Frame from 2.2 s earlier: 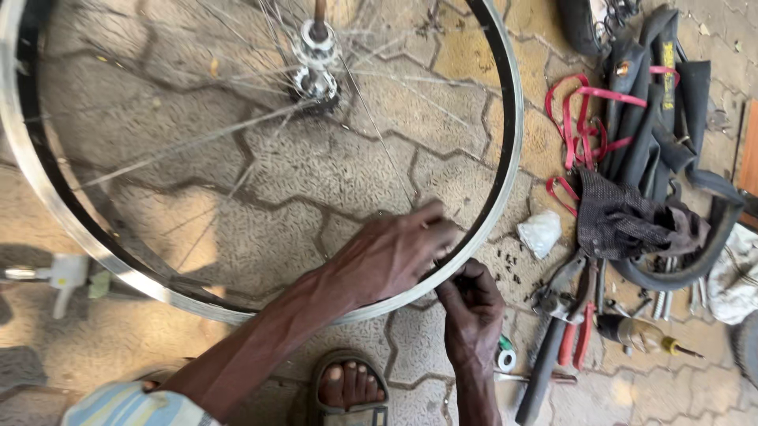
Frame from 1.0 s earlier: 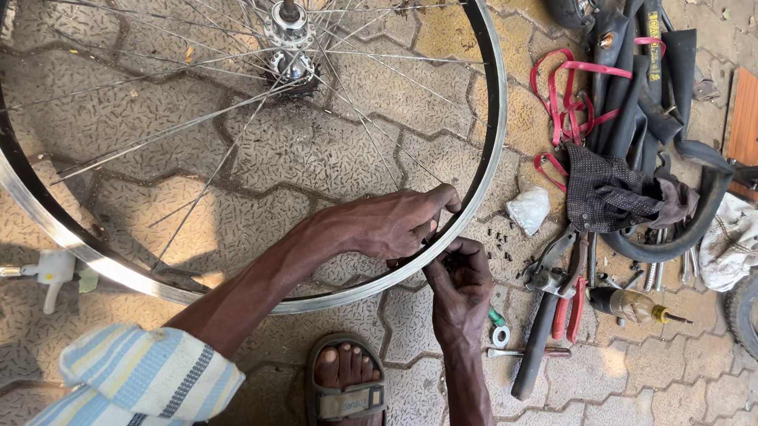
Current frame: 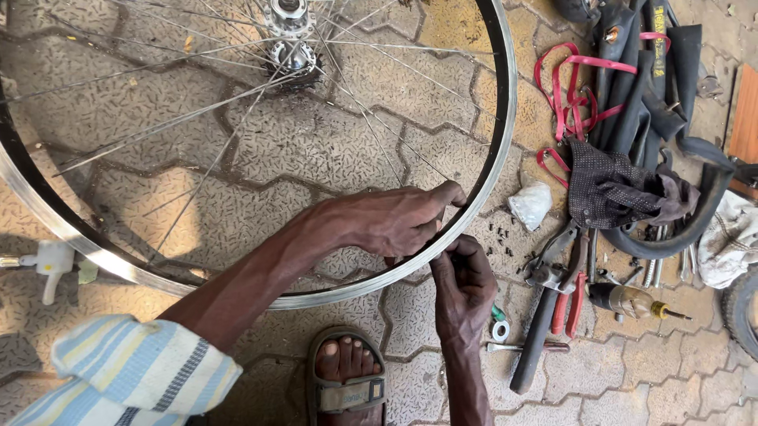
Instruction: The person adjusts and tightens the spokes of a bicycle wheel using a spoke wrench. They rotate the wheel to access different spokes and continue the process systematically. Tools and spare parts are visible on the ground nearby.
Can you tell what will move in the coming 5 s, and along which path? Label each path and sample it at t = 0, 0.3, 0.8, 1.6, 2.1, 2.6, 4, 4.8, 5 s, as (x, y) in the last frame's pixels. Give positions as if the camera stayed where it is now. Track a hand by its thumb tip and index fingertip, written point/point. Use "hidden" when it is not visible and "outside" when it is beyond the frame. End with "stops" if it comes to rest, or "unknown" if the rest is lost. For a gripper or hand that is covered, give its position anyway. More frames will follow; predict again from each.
left hand: (437, 230)/(457, 204) (434, 235)/(458, 204) (432, 238)/(451, 194) (318, 67)/(323, 44) (264, 27)/(256, 20) (249, 47)/(252, 57) (278, 39)/(296, 80) (395, 164)/(332, 138) (406, 189)/(418, 183)
right hand: (423, 194)/(432, 181) (434, 219)/(439, 210) (434, 235)/(443, 225) (436, 241)/(440, 232) (427, 229)/(430, 226) (474, 203)/(477, 198) (497, 127)/(500, 117) (494, 121)/(504, 109) (493, 120)/(505, 105)

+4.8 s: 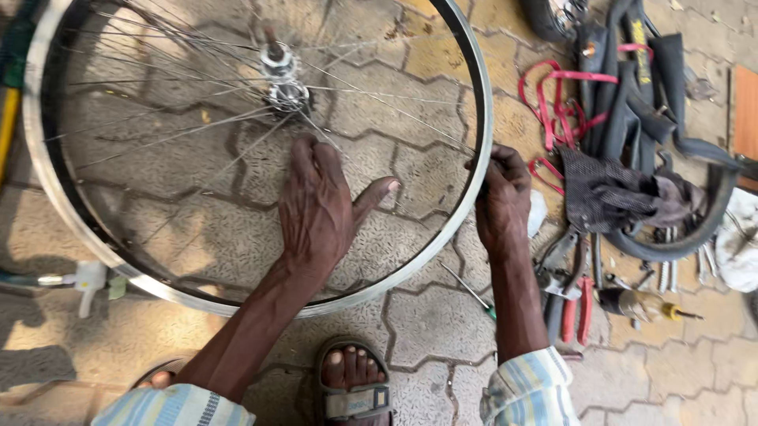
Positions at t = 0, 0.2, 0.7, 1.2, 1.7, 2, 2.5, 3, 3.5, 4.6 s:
spoked bicycle wheel with silver rim: (275, 89) (274, 96) (274, 102) (277, 99) (278, 103) (280, 104) (278, 100) (274, 99) stops
left hand: (387, 179)/(330, 160) (400, 202)/(412, 196) (428, 225)/(443, 194) (432, 216)/(448, 194) (442, 219)/(449, 197) (438, 215)/(450, 193) (438, 213)/(449, 189) (453, 185)/(454, 180) (450, 187)/(454, 169) (459, 174)/(461, 155)
right hand: (472, 134)/(481, 123) (471, 133)/(481, 120) (496, 148)/(483, 135) (497, 184)/(488, 176) (485, 212)/(493, 203) (483, 217)/(492, 209) (478, 206)/(492, 193) (480, 199)/(481, 190) (476, 202)/(479, 199) (476, 201)/(482, 189)

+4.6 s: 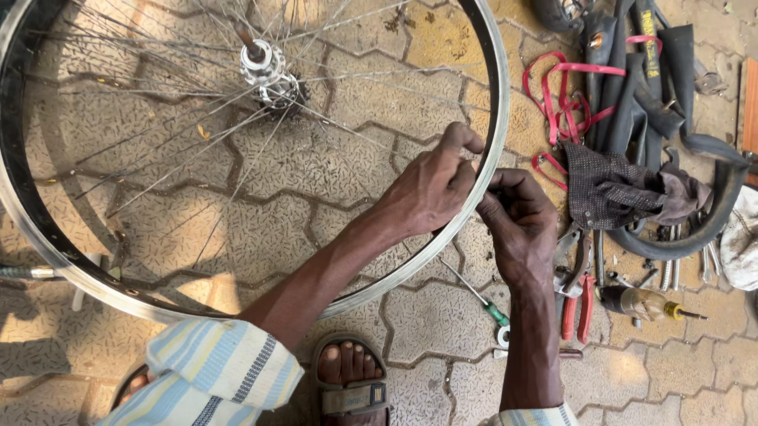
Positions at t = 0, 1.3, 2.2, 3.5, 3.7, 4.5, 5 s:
left hand: (459, 168)/(461, 148) (392, 151)/(358, 121) (420, 207)/(411, 200) (432, 197)/(429, 176) (453, 212)/(463, 183) (452, 203)/(468, 165) (451, 206)/(464, 165)
right hand: (477, 196)/(483, 185) (466, 185)/(469, 182) (470, 239)/(470, 222) (446, 233)/(450, 223) (453, 225)/(461, 215) (452, 224)/(455, 217) (452, 226)/(463, 215)

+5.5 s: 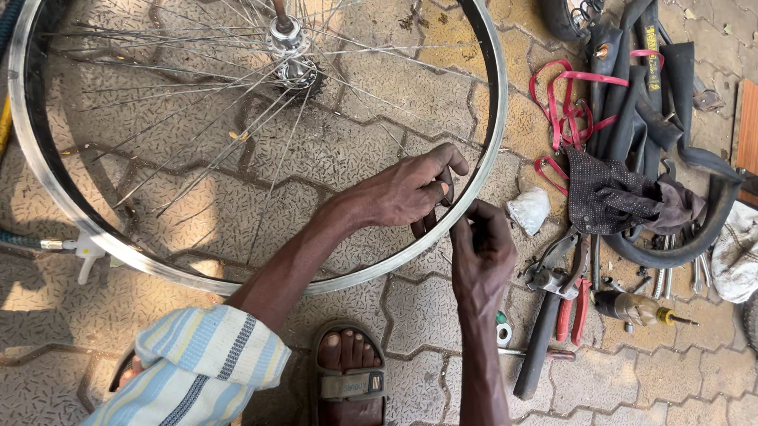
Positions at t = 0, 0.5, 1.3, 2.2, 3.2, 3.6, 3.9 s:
left hand: (444, 189)/(459, 175) (441, 194)/(458, 173) (444, 197)/(454, 179) (430, 195)/(446, 183) (439, 207)/(452, 187) stops
right hand: (459, 217)/(464, 210) (457, 219)/(460, 214) (492, 226)/(494, 215) (471, 259)/(461, 248) (466, 230)/(475, 226) stops

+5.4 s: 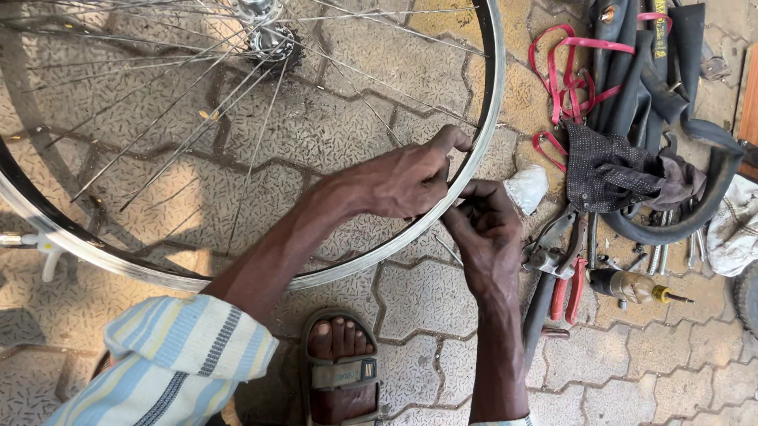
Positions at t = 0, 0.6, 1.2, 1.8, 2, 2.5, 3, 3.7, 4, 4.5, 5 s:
spoked bicycle wheel with silver rim: (263, 41) (259, 37) (256, 33) (266, 34) (267, 29) (287, 24) (283, 23) (281, 30) (280, 25) (280, 19) (287, 26)
left hand: (455, 181)/(471, 145) (465, 180)/(485, 126) (363, 98)/(379, 80) (240, 22)/outside outside outside (217, 33)/(221, 28) (199, 59)/(198, 58) (289, 103)/(261, 46) (379, 119)/(369, 130) (276, 46)/(268, 14)
right hand: (442, 205)/(455, 195) (450, 202)/(458, 195) (447, 195)/(449, 186) (443, 181)/(441, 172) (434, 192)/(432, 194) (491, 149)/(488, 146) (495, 142)/(495, 134) (487, 150)/(487, 143) (485, 151)/(487, 143) (496, 140)/(500, 132) (481, 148)/(477, 144)

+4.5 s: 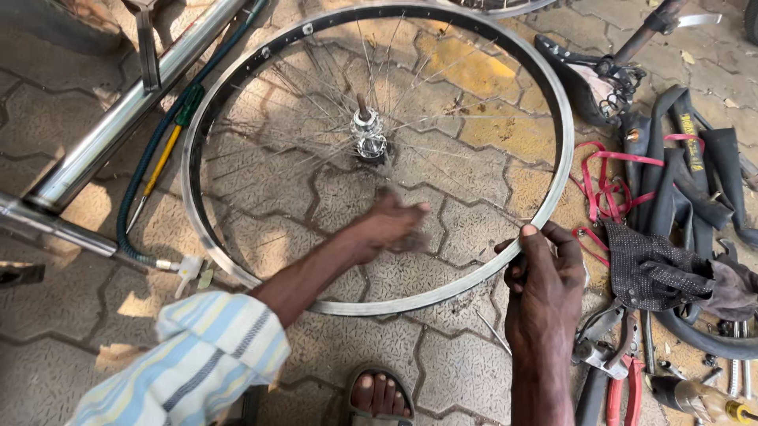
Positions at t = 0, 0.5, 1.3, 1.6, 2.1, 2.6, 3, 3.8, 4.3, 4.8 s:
spoked bicycle wheel with silver rim: (371, 140) (372, 142) (371, 142) (370, 143) (369, 143) (368, 145) (371, 145) (368, 153) stops
left hand: (433, 210)/(425, 218) (363, 155)/(361, 135) (348, 158)/(343, 140) (342, 141)/(346, 149) (397, 177)/(388, 169) (419, 199)/(414, 180) (447, 206)/(395, 181) (501, 266)/(511, 250) (505, 260)/(518, 242) (511, 256)/(518, 244)
right hand: (530, 231)/(534, 225) (520, 239)/(517, 235) (518, 262)/(508, 252) (518, 287)/(521, 274) (504, 282)/(503, 277) (516, 267)/(516, 269) (522, 264)/(524, 265) (536, 285)/(536, 272) (537, 278)/(547, 275) (531, 285)/(544, 279)

